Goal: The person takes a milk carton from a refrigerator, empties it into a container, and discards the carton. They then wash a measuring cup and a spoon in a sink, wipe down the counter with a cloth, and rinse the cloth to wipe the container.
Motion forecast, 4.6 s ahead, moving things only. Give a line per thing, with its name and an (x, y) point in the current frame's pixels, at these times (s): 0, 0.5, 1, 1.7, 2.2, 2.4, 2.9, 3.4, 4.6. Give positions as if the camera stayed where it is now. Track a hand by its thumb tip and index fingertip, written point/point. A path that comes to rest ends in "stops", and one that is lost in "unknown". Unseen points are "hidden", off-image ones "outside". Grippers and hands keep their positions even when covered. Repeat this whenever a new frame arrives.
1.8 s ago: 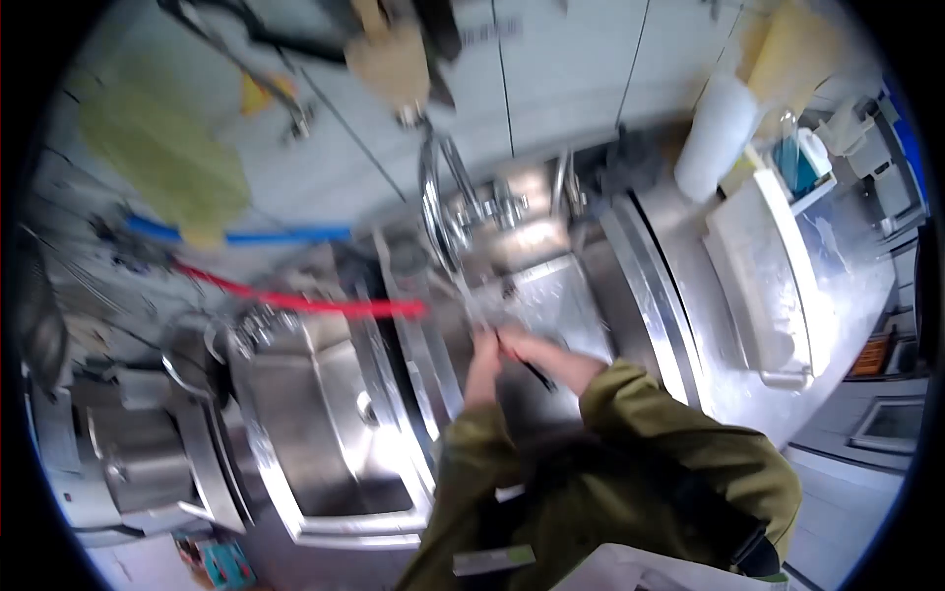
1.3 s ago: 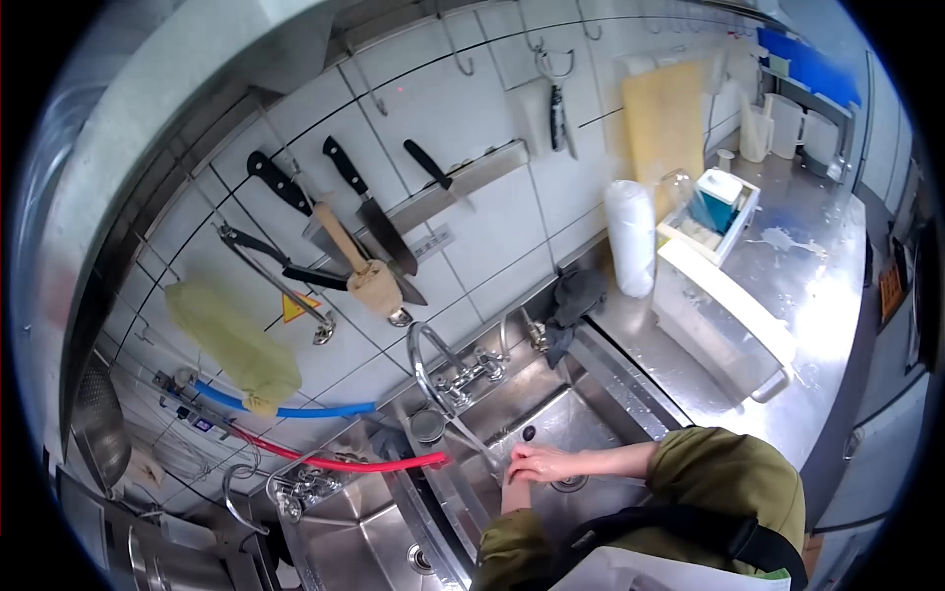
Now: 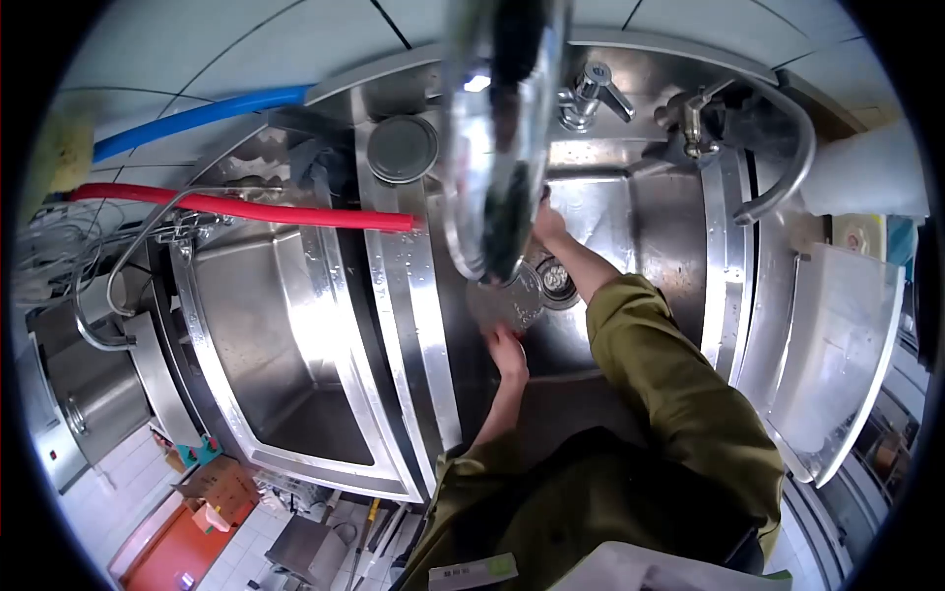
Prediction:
clear plastic measuring cup: (505, 298) (533, 285) (516, 374) (493, 312) (508, 286) (516, 284) (524, 348) (545, 250) (592, 407)
black long-handled spoon: hidden (573, 254) (579, 281) (526, 285) hidden hidden hidden hidden hidden
black long-handled spoon: hidden (571, 252) (576, 275) (526, 274) hidden hidden hidden hidden hidden
left hand: (497, 322)/(495, 311) (526, 323)/(493, 297) (572, 339)/(538, 314) (508, 342)/(472, 320) (507, 245)/(479, 227) (507, 241)/(489, 227) (504, 295)/(477, 261) (508, 285)/(504, 257) (572, 394)/(580, 381)
right hand: (534, 217)/(533, 203) (569, 242)/(574, 242) (560, 259)/(555, 262) (499, 273)/(508, 278) unknown

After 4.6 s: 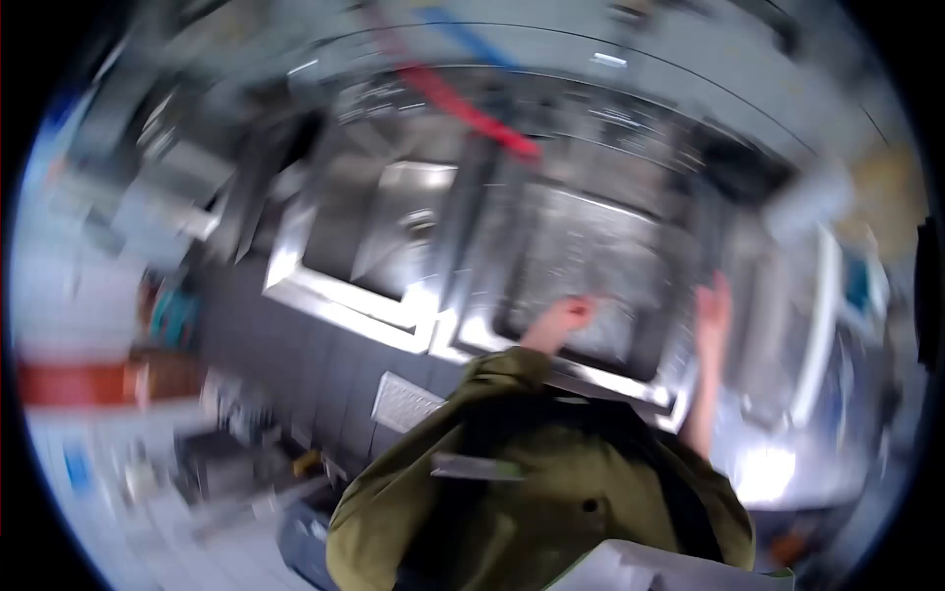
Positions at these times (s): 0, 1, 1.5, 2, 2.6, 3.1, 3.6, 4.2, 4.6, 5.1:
clear plastic measuring cup: (598, 307) (138, 274) (157, 224) (330, 402) (813, 546) hidden hidden hidden hidden hidden
dark gray cloth: (735, 167) (735, 167) (735, 167) (735, 167) (735, 167) (735, 167) (735, 167) (724, 179) (795, 284) (770, 577)
left hand: (584, 304)/(592, 297) (137, 285)/(135, 285) (158, 235)/(162, 222) (341, 248)/(358, 213) (647, 311)/(633, 269) (533, 467)/(499, 451) (687, 452)/(666, 425) (741, 187)/(742, 179) (799, 278)/(815, 262) (793, 576)/(799, 572)
right hand: (700, 294)/(715, 278) (242, 248)/(247, 232) (159, 254)/(148, 230) (334, 440)/(346, 447) (806, 588)/(802, 579) unknown

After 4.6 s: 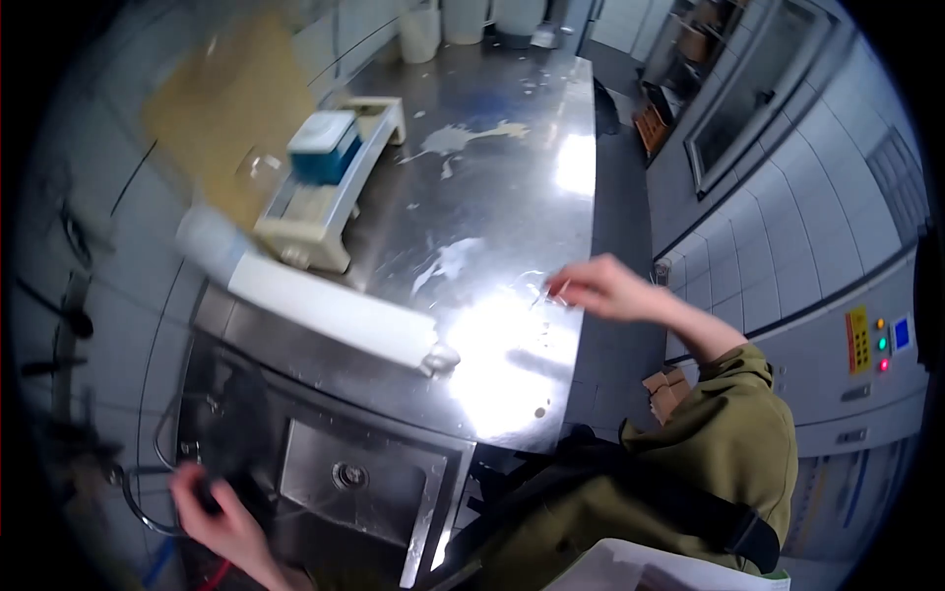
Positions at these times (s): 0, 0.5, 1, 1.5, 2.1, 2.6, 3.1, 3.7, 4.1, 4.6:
dark gray cloth: (233, 440) (684, 238) (650, 77) (585, 48) (572, 65) (547, 79) (514, 48) (507, 61) (461, 51) (493, 66)
left hand: (212, 485)/(191, 461) (685, 203)/(679, 188) (613, 60)/(616, 55) (568, 43)/(566, 39) (566, 65)/(559, 57) (536, 82)/(536, 74) (498, 43)/(497, 34) (490, 61)/(492, 60) (443, 46)/(443, 40) (482, 73)/(476, 67)
right hand: (565, 295)/(551, 287) (683, 245)/(676, 248) (668, 78)/(666, 79) (596, 52)/(596, 48) (577, 74)/(572, 62) (554, 87)/(547, 78) (517, 50)/(513, 43) (509, 61)/(502, 56) (463, 47)/(457, 42) (504, 67)/(493, 63)

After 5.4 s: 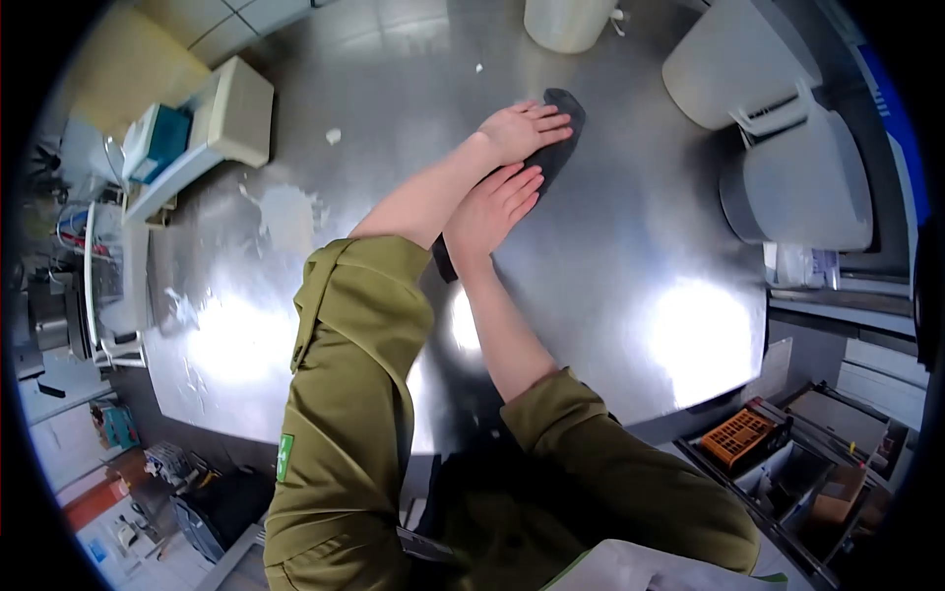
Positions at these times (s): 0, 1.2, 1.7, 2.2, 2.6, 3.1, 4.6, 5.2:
dark gray cloth: (532, 165) (396, 331) (294, 234) (200, 239) (178, 281) (181, 352) (130, 373) (115, 257)
left hand: (534, 139)/(568, 128) (375, 296)/(399, 281) (297, 198)/(319, 178) (187, 225)/(187, 205) (166, 279)/(163, 264) (171, 356)/(168, 339) (128, 373)/(131, 362) (113, 261)/(116, 251)
right hand: (472, 177)/(522, 164) (397, 357)/(391, 330) (269, 250)/(286, 229) (195, 252)/(193, 230) (176, 292)/(168, 278) (188, 364)/(181, 350) (129, 384)/(130, 367) (114, 268)/(116, 248)

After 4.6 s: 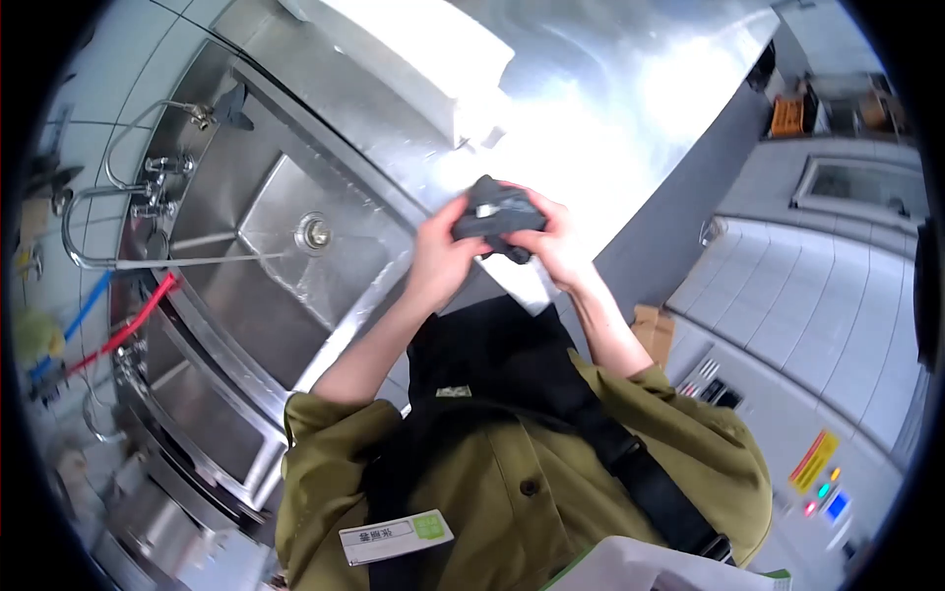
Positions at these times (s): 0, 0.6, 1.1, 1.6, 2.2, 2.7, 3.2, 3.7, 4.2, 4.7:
dark gray cloth: (496, 216) (206, 255) (212, 271) (210, 258) (203, 260) (224, 259) (239, 273) (215, 257) (213, 238) (222, 259)
left hand: (478, 237)/(481, 195) (202, 267)/(200, 252) (199, 267)/(183, 256) (184, 250)/(197, 251) (176, 269)/(181, 256) (198, 270)/(205, 261) (233, 258)/(240, 250) (182, 260)/(182, 257) (215, 254)/(225, 244) (189, 267)/(198, 266)
right hand: (511, 241)/(500, 192) (212, 271)/(200, 240) (194, 260)/(193, 256) (194, 239)/(192, 233) (209, 247)/(216, 250) (234, 229)/(237, 236) (198, 252)/(210, 252) (224, 235)/(222, 247) (183, 264)/(198, 262) (229, 233)/(232, 246)

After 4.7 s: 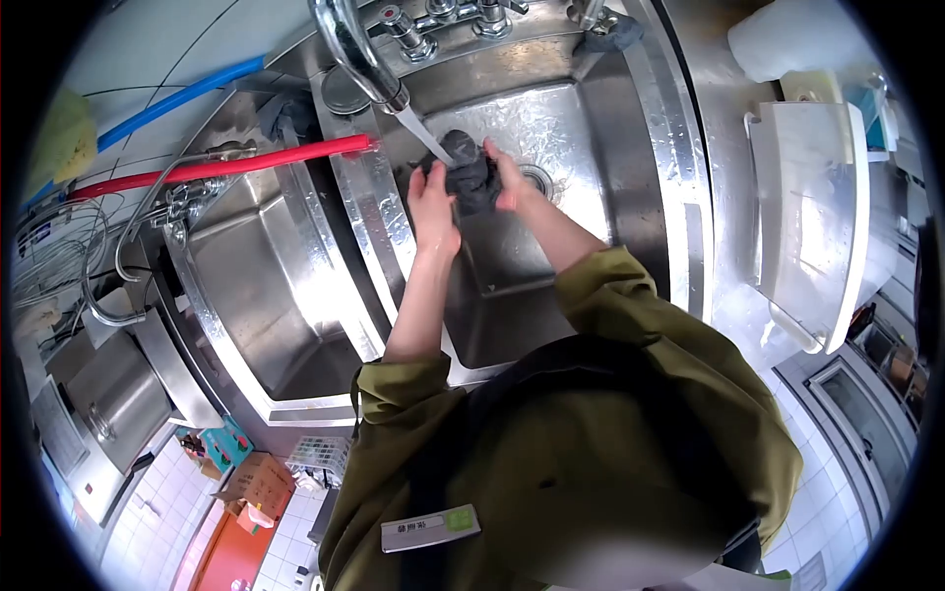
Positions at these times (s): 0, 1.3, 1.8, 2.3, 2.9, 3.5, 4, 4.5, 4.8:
dark gray cloth: (465, 173) (472, 143) (462, 178) (475, 166) (473, 219) (499, 204) (497, 257) (728, 426) (803, 458)
left hand: (439, 164)/(432, 162) (467, 148)/(439, 110) (423, 155)/(469, 153) (473, 165)/(488, 159) (494, 241)/(503, 232) (488, 195)/(490, 182) (475, 252)/(474, 226) (726, 425)/(722, 418) (806, 448)/(817, 446)
right hand: (475, 140)/(460, 153) (459, 191)/(475, 132) (471, 210)/(458, 188) (474, 118)/(483, 119) (509, 210)/(457, 212) (488, 230)/(493, 222) (500, 276)/(495, 271) (749, 427)/(750, 413) (789, 472)/(791, 468)

